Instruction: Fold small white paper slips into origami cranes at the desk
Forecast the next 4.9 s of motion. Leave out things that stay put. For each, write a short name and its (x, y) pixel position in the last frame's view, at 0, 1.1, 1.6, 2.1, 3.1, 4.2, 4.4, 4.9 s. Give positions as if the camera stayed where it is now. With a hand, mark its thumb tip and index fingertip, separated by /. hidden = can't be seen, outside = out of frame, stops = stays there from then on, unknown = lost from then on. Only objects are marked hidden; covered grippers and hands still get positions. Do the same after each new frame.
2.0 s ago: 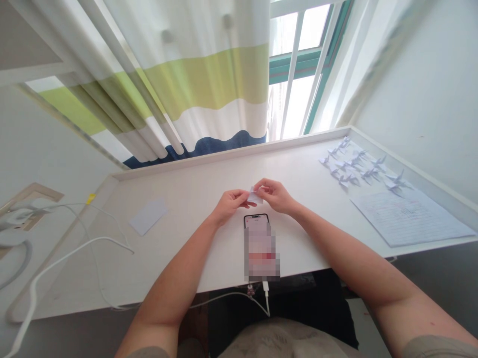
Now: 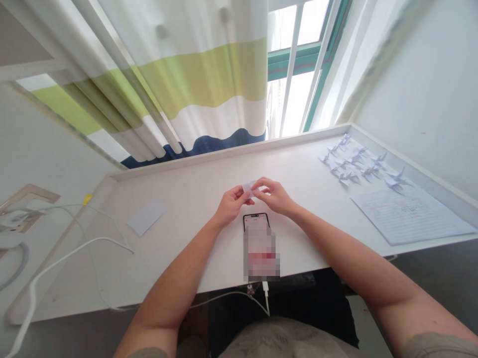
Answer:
left hand: (253, 191)/(253, 190) (258, 197)/(257, 198) (259, 198)/(255, 202) (257, 194)/(257, 201) (260, 197)/(260, 205) (259, 195)/(260, 203) (256, 192)/(257, 200) (257, 197)/(259, 201)
right hand: (251, 192)/(252, 192) (250, 193)/(253, 183) (249, 193)/(250, 188) (253, 185)/(252, 184) (248, 190)/(257, 199) (254, 180)/(252, 193) (254, 181)/(253, 192) (252, 183)/(253, 196)

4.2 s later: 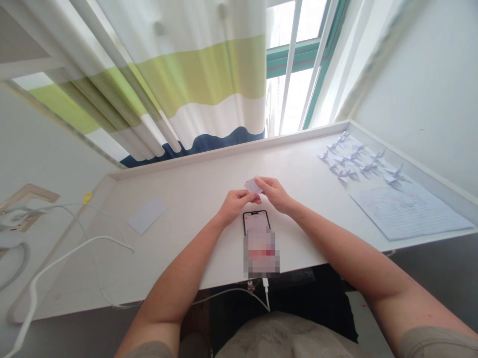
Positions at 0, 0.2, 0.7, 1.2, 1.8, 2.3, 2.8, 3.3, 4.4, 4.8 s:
left hand: (259, 193)/(260, 200) (256, 190)/(256, 198) (257, 195)/(259, 199) (257, 195)/(256, 200) (255, 195)/(255, 200) (249, 188)/(247, 193) (248, 186)/(245, 195) (253, 191)/(245, 201) (254, 191)/(251, 195) (256, 192)/(249, 198)
right hand: (254, 177)/(251, 191) (253, 179)/(252, 190) (252, 181)/(253, 194) (250, 185)/(253, 194) (247, 190)/(251, 197) (245, 196)/(251, 202) (245, 200)/(248, 202) (246, 191)/(251, 199) (250, 185)/(254, 193) (249, 188)/(252, 194)

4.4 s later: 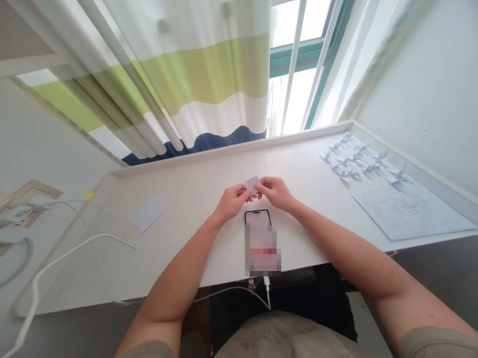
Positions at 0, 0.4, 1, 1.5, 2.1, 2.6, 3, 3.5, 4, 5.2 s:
left hand: (256, 190)/(253, 194) (257, 191)/(251, 197) (259, 193)/(254, 201) (255, 193)/(259, 185) (256, 188)/(255, 194) (254, 189)/(254, 195) (254, 188)/(253, 189) (255, 189)/(252, 191) (249, 181)/(246, 190) (259, 193)/(253, 196)
right hand: (252, 184)/(256, 191) (251, 187)/(254, 193) (254, 182)/(257, 194) (255, 178)/(252, 177) (254, 184)/(250, 186) (253, 186)/(252, 184) (253, 184)/(253, 183) (251, 187)/(251, 186) (247, 191)/(248, 190) (251, 187)/(252, 187)

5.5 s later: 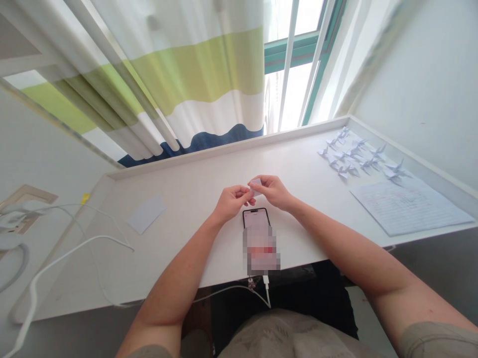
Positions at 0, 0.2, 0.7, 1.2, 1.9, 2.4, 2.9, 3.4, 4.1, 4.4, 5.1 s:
left hand: (257, 192)/(252, 196) (256, 191)/(254, 195) (257, 191)/(254, 199) (254, 187)/(254, 199) (247, 185)/(246, 188) (248, 184)/(247, 186) (251, 183)/(251, 182) (252, 183)/(251, 185) (255, 186)/(248, 190) (254, 186)/(251, 196) (255, 186)/(248, 198)
right hand: (249, 183)/(249, 188) (249, 183)/(249, 187) (249, 183)/(251, 188) (250, 181)/(252, 189) (256, 184)/(247, 179) (251, 192)/(246, 192) (249, 181)/(250, 184) (248, 181)/(253, 178) (248, 182)/(254, 189) (247, 185)/(253, 188) (249, 183)/(256, 192)

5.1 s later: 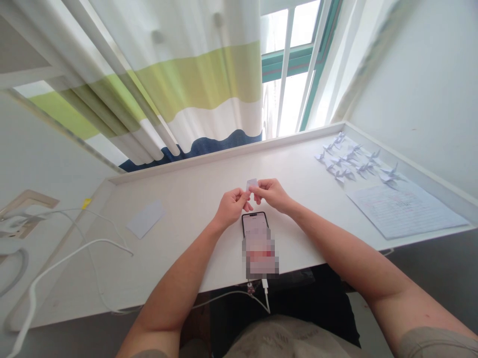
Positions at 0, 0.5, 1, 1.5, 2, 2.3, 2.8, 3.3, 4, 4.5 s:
small folded white paper slip: (252, 186) (251, 189) (251, 190) (250, 191) (247, 190) (247, 191) (244, 189) (245, 191) (247, 197) (247, 194)
left hand: (254, 191)/(247, 203) (256, 195)/(250, 206) (254, 196)/(254, 208) (257, 201)/(251, 207) (253, 194)/(252, 203) (250, 188)/(249, 201) (247, 185)/(246, 198) (249, 187)/(246, 200) (245, 199)/(248, 203) (249, 194)/(247, 193)
right hand: (247, 187)/(254, 197) (248, 187)/(257, 199) (246, 189)/(260, 200) (247, 187)/(258, 200) (248, 187)/(254, 199) (247, 188)/(254, 199) (249, 190)/(244, 183) (247, 195)/(250, 195) (248, 196)/(245, 195) (245, 191)/(247, 191)

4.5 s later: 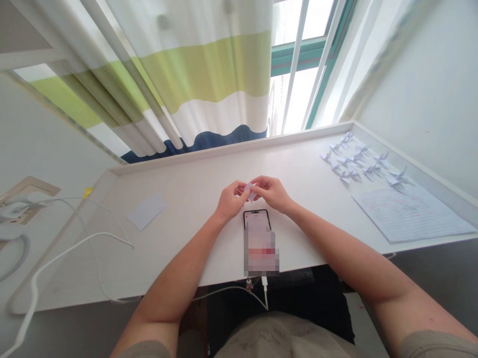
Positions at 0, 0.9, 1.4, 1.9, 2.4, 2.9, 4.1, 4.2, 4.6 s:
right hand: (248, 188)/(250, 188) (247, 190)/(251, 186) (250, 185)/(252, 190) (248, 188)/(250, 191) (250, 186)/(252, 190) (252, 179)/(253, 184) (253, 179)/(255, 185) (249, 185)/(254, 185) (258, 179)/(254, 178)

